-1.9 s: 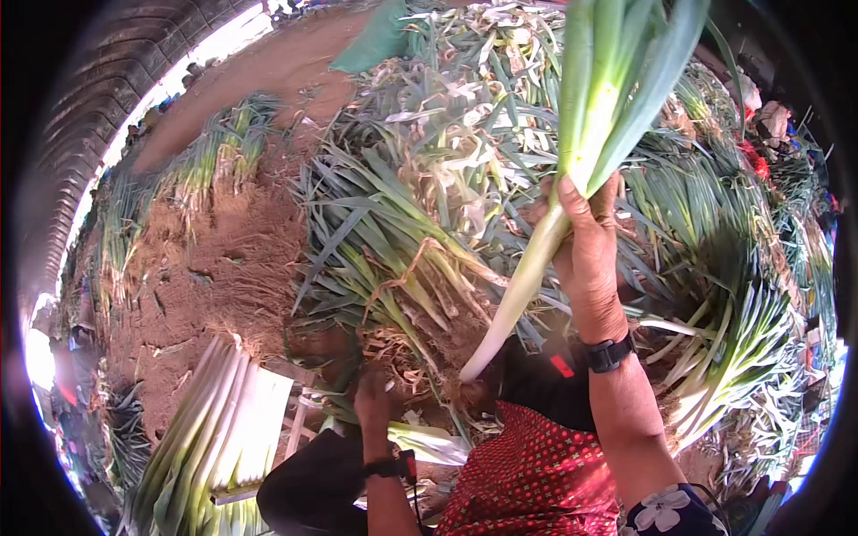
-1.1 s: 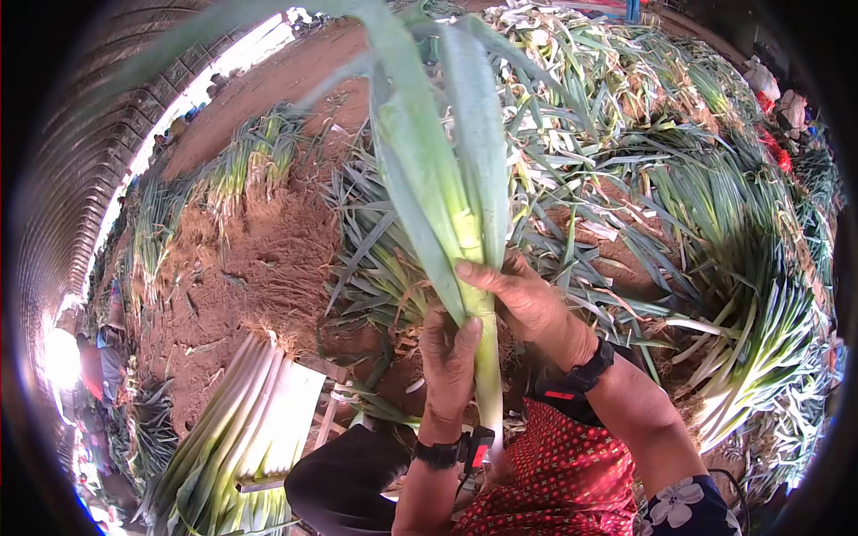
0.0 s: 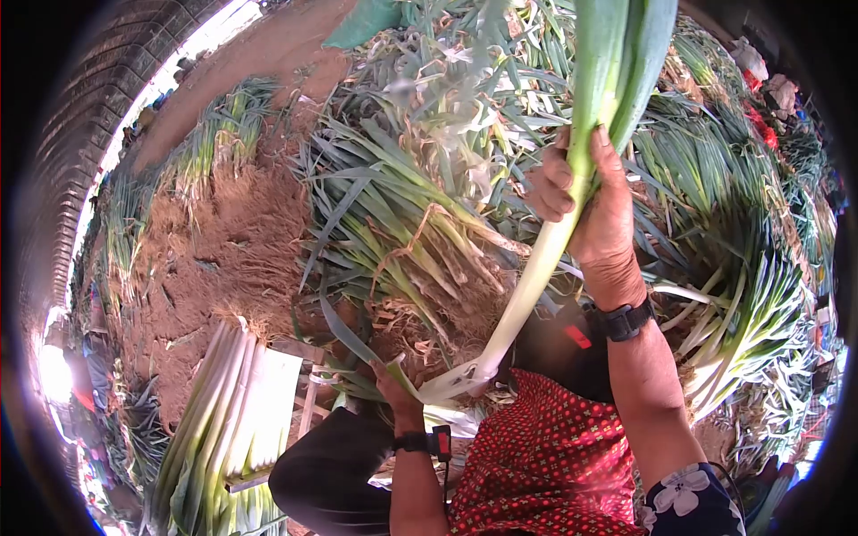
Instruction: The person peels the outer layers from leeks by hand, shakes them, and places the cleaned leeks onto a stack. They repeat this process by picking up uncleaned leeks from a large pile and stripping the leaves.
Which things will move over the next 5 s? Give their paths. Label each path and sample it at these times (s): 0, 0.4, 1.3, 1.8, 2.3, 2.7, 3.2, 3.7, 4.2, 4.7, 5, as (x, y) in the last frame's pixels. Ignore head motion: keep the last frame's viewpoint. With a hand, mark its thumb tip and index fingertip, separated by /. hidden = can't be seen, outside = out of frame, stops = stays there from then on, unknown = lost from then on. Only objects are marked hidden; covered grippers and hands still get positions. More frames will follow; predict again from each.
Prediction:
straight leek with white stalk: (574, 194) (621, 165) (562, 202) (559, 207) (583, 186) (574, 193) (575, 196) (577, 209) (619, 190) (604, 194) (596, 168)
left hand: (369, 362)/(393, 368) (384, 393)/(395, 404) (501, 354)/(490, 349) (437, 358)/(428, 358) (373, 384)/(361, 380) (450, 347)/(430, 315) (442, 354)/(434, 339) (472, 435)/(486, 410) (394, 463)/(388, 446) (418, 369)/(411, 358) (316, 349)/(313, 337)
right hand: (610, 127)/(563, 140) (665, 124)/(629, 125) (588, 132)/(545, 151) (571, 138)/(570, 140) (620, 130)/(616, 129) (612, 132)/(603, 132) (580, 135)/(578, 148) (565, 158)/(566, 169) (635, 152)/(630, 165) (614, 138)/(608, 156) (587, 137)/(572, 140)

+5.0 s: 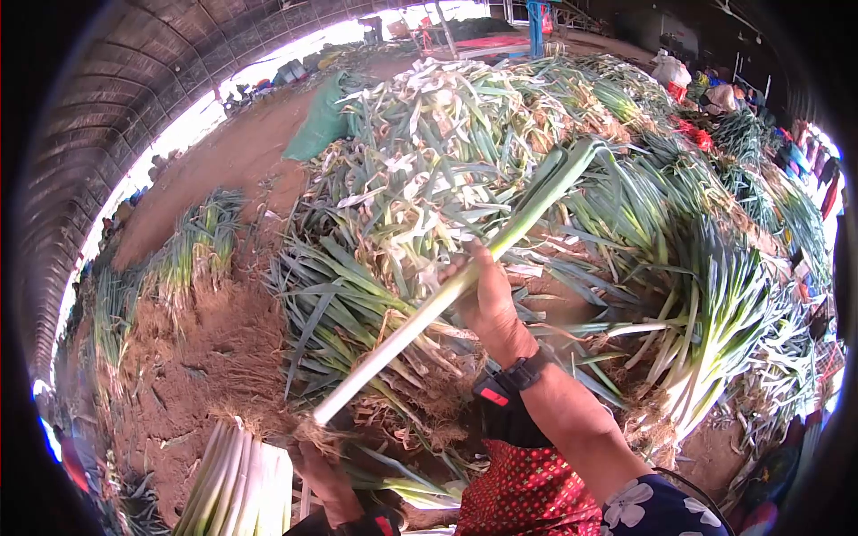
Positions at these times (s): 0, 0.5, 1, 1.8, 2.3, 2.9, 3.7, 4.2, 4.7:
straight leek with white stalk: (472, 272) (346, 350) (163, 459) (179, 506) (178, 505) (175, 514) (174, 496) hidden hidden
left hand: (303, 434)/(300, 427) (253, 417)/(276, 377) (143, 437)/(157, 418) (183, 518)/(173, 514) (198, 512)/(189, 510) (201, 510)/(193, 506) (193, 465)/(180, 449) (401, 370)/(393, 371) (375, 376)/(382, 380)
right hand: (476, 242)/(468, 246) (398, 303)/(358, 308) (344, 427)/(337, 423) (265, 479)/(271, 483) (214, 468)/(203, 453) (218, 464)/(214, 456) (230, 383)/(230, 370) (375, 293)/(369, 298) (372, 286)/(367, 293)

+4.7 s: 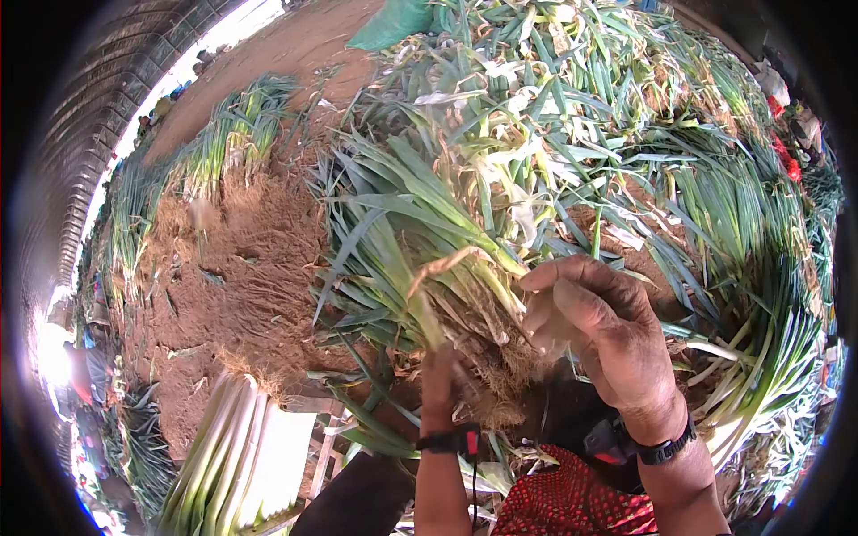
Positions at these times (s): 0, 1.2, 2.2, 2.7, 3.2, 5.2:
slender leek with blue-green leaves: (424, 316) (429, 422) (416, 392) (404, 365) (408, 379) (408, 379)
thick leek with curved stalk: (496, 252) (496, 252) (507, 262) (502, 266) (434, 347) (643, 324)
left hand: (447, 346)/(453, 349) (471, 474)/(462, 459) (449, 423)/(441, 416) (424, 392)/(413, 383) (454, 380)/(451, 379) (414, 456)/(407, 454)
right hand: (565, 282)/(533, 281) (414, 378)/(409, 366) (538, 299)/(540, 299) (539, 314)/(542, 296) (463, 430)/(477, 412) (710, 243)/(678, 237)

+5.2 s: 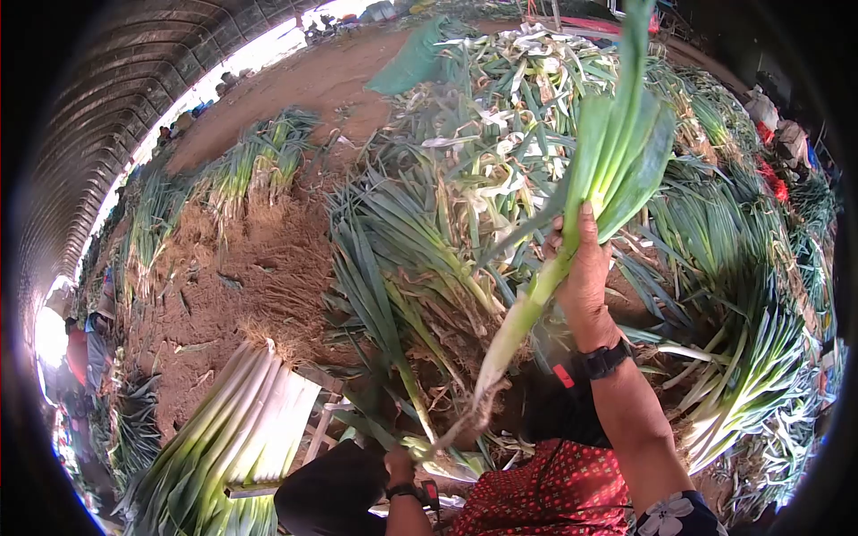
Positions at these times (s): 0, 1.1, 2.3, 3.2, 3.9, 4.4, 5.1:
thick leek with curved stalk: (556, 268) (527, 287) (503, 312) (506, 314) (440, 360) (500, 288) (579, 265)
left hand: (402, 439)/(396, 440) (391, 433)/(385, 436) (458, 390)/(456, 396) (368, 449)/(354, 446) (453, 387)/(434, 356) (356, 404)/(363, 402) (276, 436)/(294, 435)
right hand: (584, 203)/(571, 208) (513, 239)/(522, 229) (489, 266)/(498, 217) (523, 246)/(508, 239) (456, 300)/(458, 284) (518, 239)/(516, 235) (623, 206)/(595, 198)

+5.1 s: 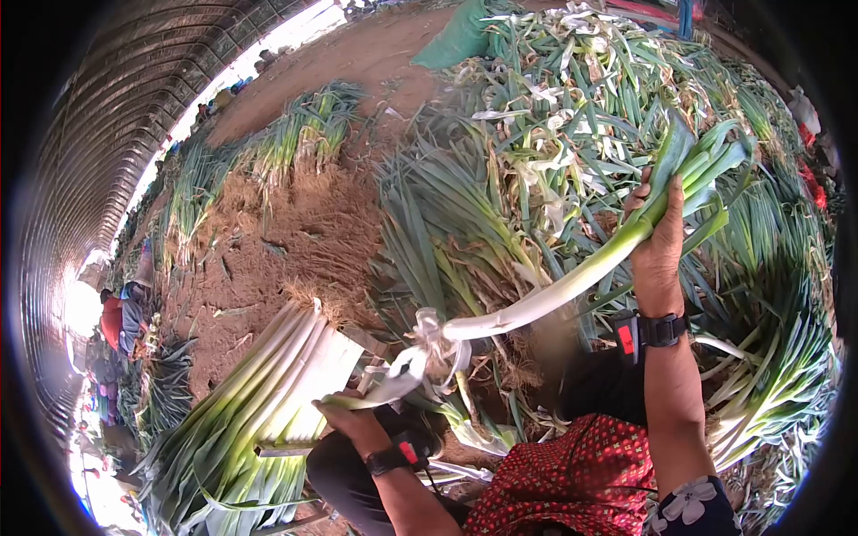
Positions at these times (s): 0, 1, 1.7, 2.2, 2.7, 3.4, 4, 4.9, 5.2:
thick leek with curved stalk: (633, 233) (615, 262) (616, 256) (628, 242) (562, 275) (536, 310) (610, 247) (631, 245) (617, 247)
long outer leek leaf: hidden hidden hidden hidden (577, 207) (508, 308) (434, 354) (413, 366) (431, 356)
left hand: (315, 395)/(333, 395) (520, 385)/(521, 382) (448, 376)/(460, 373) (415, 375)/(408, 362) (511, 350)/(503, 316) (526, 343)/(511, 312) (426, 357)/(418, 343) (435, 380)/(420, 373) (519, 386)/(508, 344)
right hand: (675, 180)/(648, 171) (654, 183)/(618, 183) (665, 180)/(623, 179) (672, 174)/(645, 178) (603, 197)/(556, 195) (540, 238)/(503, 255) (640, 174)/(601, 190) (674, 172)/(633, 187) (662, 169)/(627, 184)

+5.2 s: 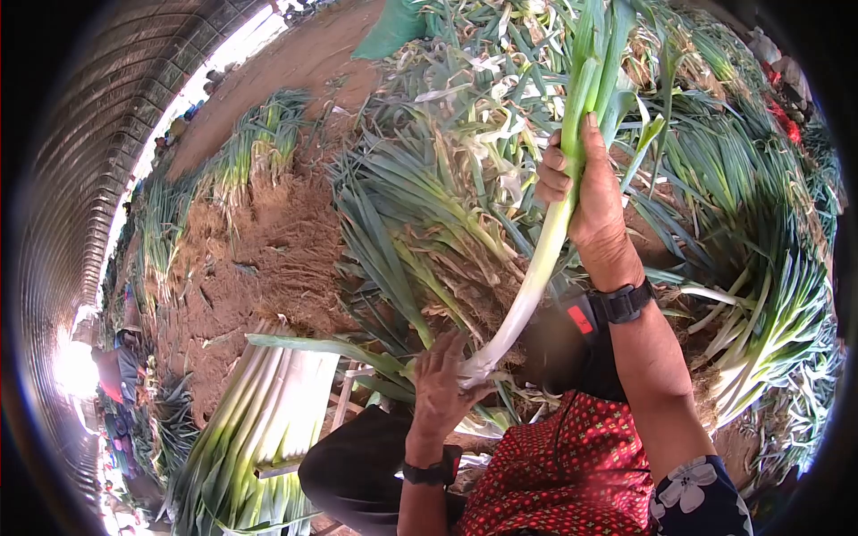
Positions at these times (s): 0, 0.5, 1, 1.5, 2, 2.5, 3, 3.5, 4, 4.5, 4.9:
thick leek with curved stalk: (559, 214) (568, 214) (570, 219) (559, 233) (579, 229) (561, 247) (586, 218) (588, 221) (581, 225) (580, 222) (564, 227)
left hand: (484, 376)/(462, 335) (486, 374)/(483, 351) (437, 347)/(446, 352) (484, 385)/(478, 365) (498, 393)/(506, 396) (489, 392)/(497, 395) (446, 383)/(444, 369) (474, 435)/(463, 403) (478, 460)/(466, 421) (484, 441)/(465, 417) (467, 429)/(457, 414)
right hand: (597, 117)/(558, 141) (603, 122)/(573, 142) (609, 125)/(571, 147) (586, 129)/(551, 166) (608, 127)/(575, 160) (580, 148)/(542, 194) (623, 119)/(593, 137) (621, 119)/(601, 132) (608, 122)/(592, 137) (604, 120)/(587, 133) (585, 132)/(572, 147)

